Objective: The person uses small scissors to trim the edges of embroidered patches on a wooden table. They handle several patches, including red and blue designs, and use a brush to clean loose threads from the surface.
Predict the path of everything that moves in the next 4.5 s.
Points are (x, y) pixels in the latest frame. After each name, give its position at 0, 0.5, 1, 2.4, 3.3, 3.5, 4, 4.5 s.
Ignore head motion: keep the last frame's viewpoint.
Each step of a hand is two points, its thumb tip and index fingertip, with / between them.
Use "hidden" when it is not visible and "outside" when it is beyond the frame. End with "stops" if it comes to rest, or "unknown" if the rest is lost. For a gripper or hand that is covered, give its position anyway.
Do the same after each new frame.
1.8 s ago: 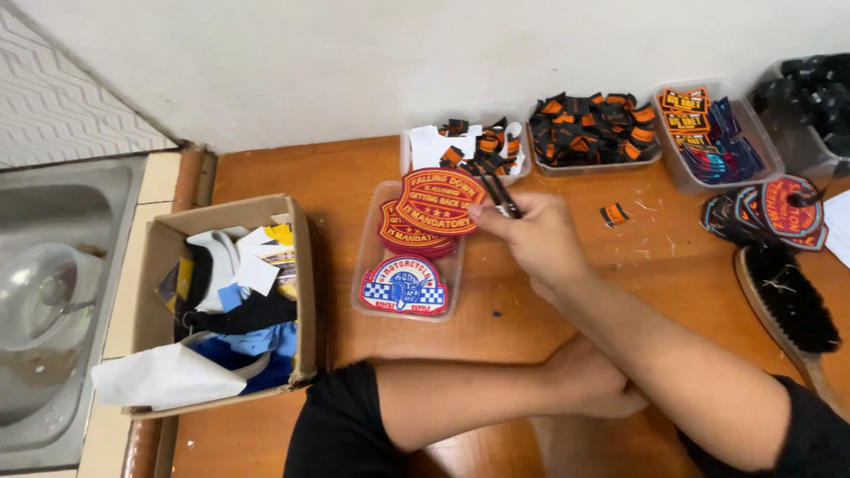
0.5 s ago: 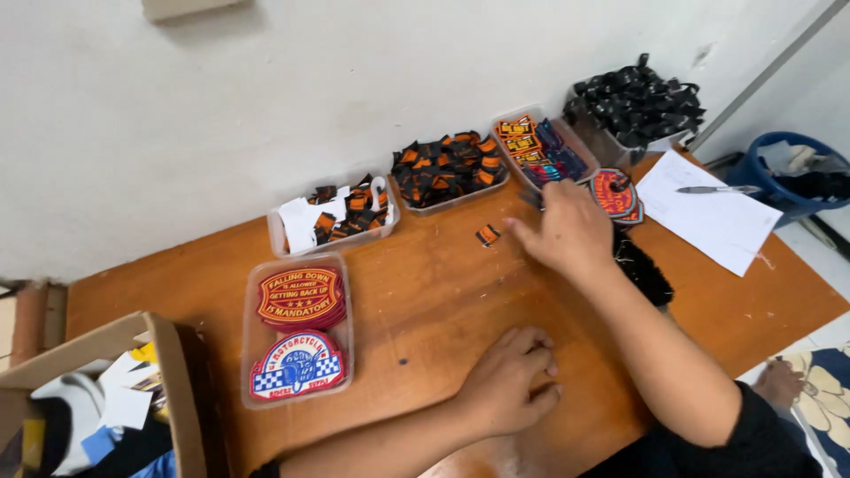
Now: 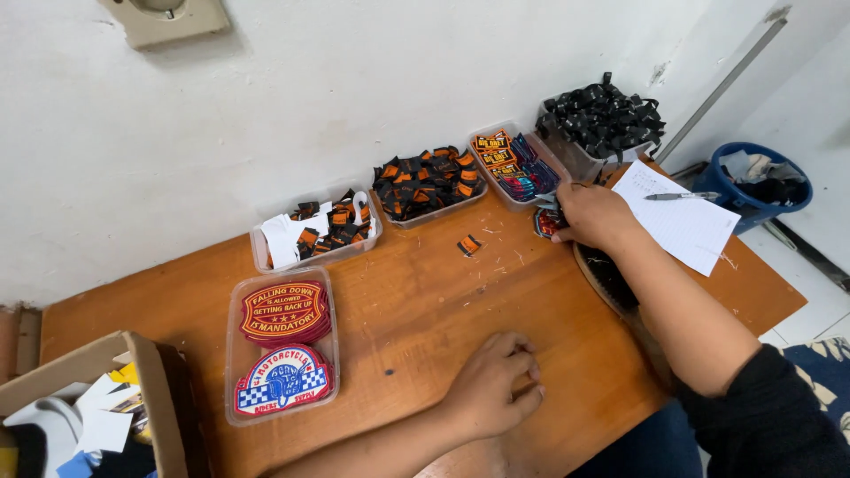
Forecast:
small black thread snips: (549, 203) (520, 214) hidden (494, 353) (504, 347) (504, 356) (566, 302) (554, 313)
stack of '2 Wheels' patches: (550, 222) (520, 260) (478, 315) (430, 271) (447, 278) (447, 278) (454, 282) (479, 332)
'2 Wheels' patch with white and orange back: hidden hidden hidden (472, 371) (484, 368) (482, 373) (509, 306) (480, 298)
left hand: (539, 388)/(534, 381) (540, 392)/(532, 387) (485, 326)/(427, 269) (438, 279)/(419, 268) (480, 310)/(424, 248) (461, 296)/(423, 258) (452, 295)/(429, 269) (481, 312)/(465, 278)
right hand: (556, 241)/(570, 201) (556, 218)/(547, 209) (493, 318)/(482, 265) (475, 396)/(490, 345) (495, 399)/(496, 344) (487, 404)/(493, 354) (518, 319)/(558, 315) (507, 312)/(548, 317)

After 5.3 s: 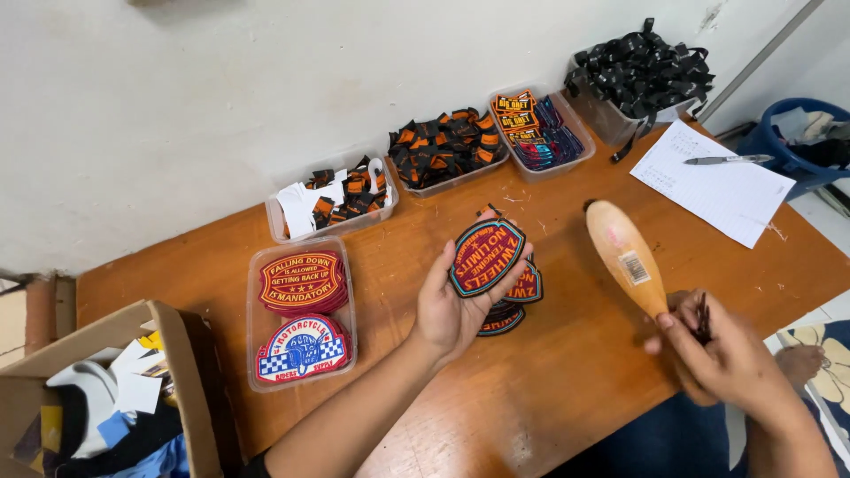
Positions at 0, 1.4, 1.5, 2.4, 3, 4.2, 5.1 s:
small black thread snips: (701, 323) (621, 349) (611, 349) (664, 364) (655, 371) (707, 399) (748, 356)
wooden brush with black bristles: (634, 270) (524, 294) (518, 305) (556, 311) (602, 276) (587, 341) (647, 278)
'2 Wheels' patch with white and orange back: (486, 258) (473, 288) (461, 289) (488, 278) (487, 259) (527, 290) (533, 307)
left hand: (452, 242)/(491, 216) (422, 272)/(519, 262) (410, 275)/(515, 254) (471, 263)/(505, 224) (469, 259)/(515, 233) (499, 322)/(499, 237) (513, 315)/(487, 240)
right hand: (667, 317)/(696, 332) (573, 342)/(604, 364) (568, 348)/(604, 365) (610, 360)/(649, 379) (632, 335)/(649, 361) (643, 393)/(690, 411) (683, 352)/(711, 373)

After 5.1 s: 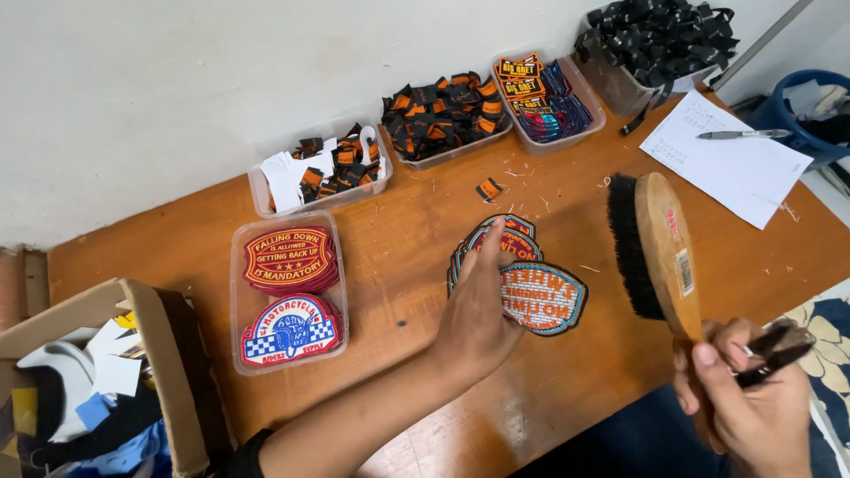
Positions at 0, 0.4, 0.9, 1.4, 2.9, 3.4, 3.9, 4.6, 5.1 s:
small black thread snips: (770, 356) (691, 343) (745, 348) (728, 358) (703, 441) (675, 401) (779, 385) (696, 304) (688, 304)
wooden brush with black bristles: (667, 270) (616, 252) (694, 243) (702, 265) (599, 413) (587, 344) (696, 296) (661, 227) (653, 234)
'2 Wheels' patch with white and orange back: (542, 297) (574, 337) (567, 312) (540, 280) (545, 284) (560, 281) (554, 286) (580, 333) (589, 352)
left hand: (519, 304)/(495, 225) (599, 393)/(548, 259) (534, 285)/(585, 293) (502, 265)/(542, 259) (501, 266)/(535, 264) (456, 257)/(550, 265) (534, 290)/(552, 271) (574, 352)/(588, 344) (583, 371)/(597, 366)
right hand: (699, 349)/(728, 372) (603, 337)/(664, 354) (683, 319)/(711, 349) (690, 323)/(716, 372) (655, 452)/(708, 450) (626, 403)/(674, 412) (731, 375)/(771, 395) (666, 293)/(698, 306) (666, 298)/(686, 279)

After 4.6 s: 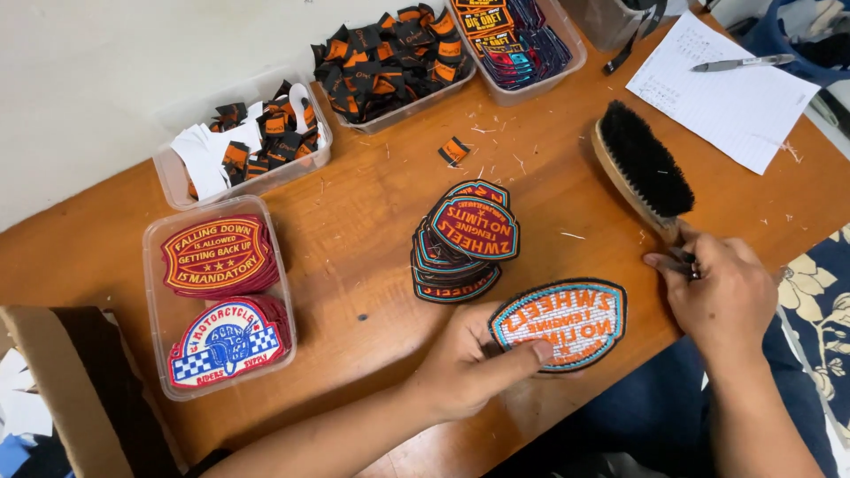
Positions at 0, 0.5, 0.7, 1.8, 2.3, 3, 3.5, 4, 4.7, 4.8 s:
small black thread snips: (685, 262) (676, 262) (673, 262) (659, 322) (649, 302) (653, 314) (634, 317) (631, 313) (618, 309) (610, 311)
wooden brush with black bristles: (648, 179) (638, 189) (634, 189) (641, 194) stops
'2 Wheels' patch with white and orange back: (559, 325) (570, 348) (571, 348) (538, 316) (533, 307) (536, 308) (557, 355) (552, 347) (536, 334) (534, 335)
left hand: (552, 349)/(568, 336) (564, 373)/(580, 363) (558, 375)/(580, 360) (538, 331)/(553, 312) (528, 326)/(543, 307) (533, 328)/(548, 304) (556, 336)/(558, 326) (548, 327)/(551, 314) (547, 324)/(555, 309) (548, 323)/(555, 304)
right hand: (653, 252)/(687, 263) (653, 257)/(674, 234) (657, 253)/(670, 237) (593, 343)/(648, 333) (585, 301)/(635, 314) (587, 316)/(641, 328) (569, 314)/(626, 332) (568, 304)/(615, 324) (628, 317)/(604, 320) (628, 318)/(592, 311)

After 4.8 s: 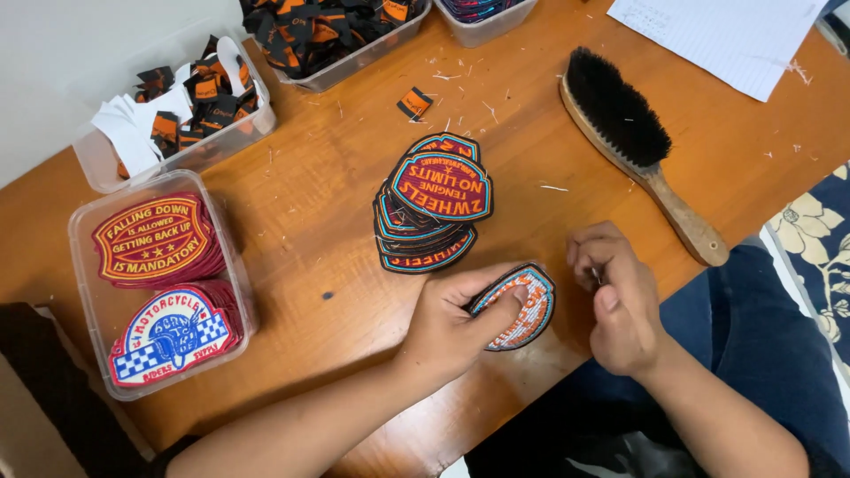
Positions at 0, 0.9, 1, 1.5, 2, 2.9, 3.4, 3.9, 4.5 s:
small black thread snips: (596, 275) (545, 278) (544, 278) (562, 273) (588, 268) (610, 258) (603, 270) (588, 282) (568, 301)
'2 Wheels' patch with white and orange back: (514, 308) (511, 310) (511, 310) (515, 310) (518, 316) (518, 315) (521, 316) (523, 316) (526, 322)
left hand: (528, 293)/(535, 272) (525, 287)/(532, 273) (525, 287)/(532, 273) (523, 285)/(533, 272) (529, 293)/(540, 280) (535, 306)/(534, 285) (542, 308)/(543, 288) (550, 315)/(555, 300) (548, 318)/(554, 304)
right hand: (617, 281)/(578, 276) (545, 281)/(547, 264) (545, 282)/(545, 268) (557, 270)/(555, 266) (573, 257)/(572, 234) (573, 241)/(559, 251) (562, 272)/(556, 269) (629, 268)/(558, 289) (588, 287)/(569, 314)

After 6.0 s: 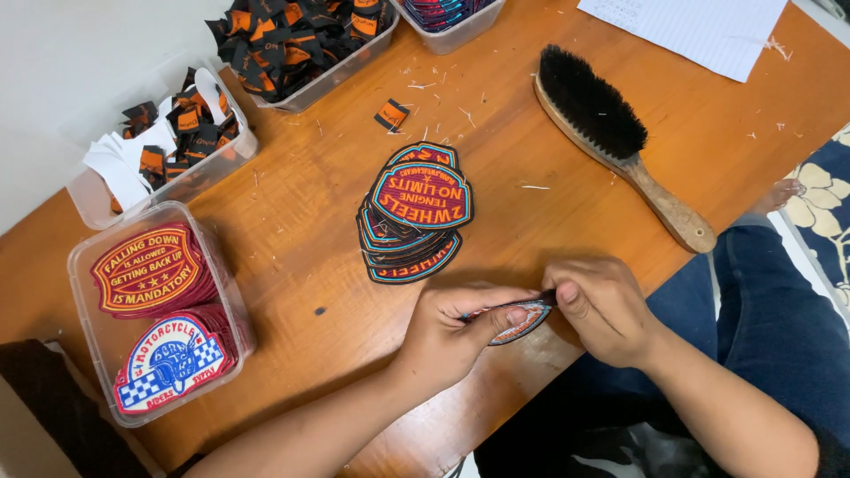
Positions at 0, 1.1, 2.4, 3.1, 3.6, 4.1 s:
small black thread snips: (550, 296) (581, 262) (580, 263) (552, 285) (558, 279) (580, 279)
'2 Wheels' patch with white and orange back: (514, 320) (500, 301) (502, 256) (499, 263) stops
left hand: (535, 316)/(539, 299) (503, 280)/(510, 269) (507, 292)/(493, 249) (512, 297)/(492, 250) (518, 301)/(511, 266) (515, 302)/(507, 267)
right hand: (564, 266)/(565, 315) (593, 263)/(557, 280) (595, 267)/(563, 242) (533, 280)/(541, 265) (540, 279)/(558, 257) (561, 270)/(572, 271)

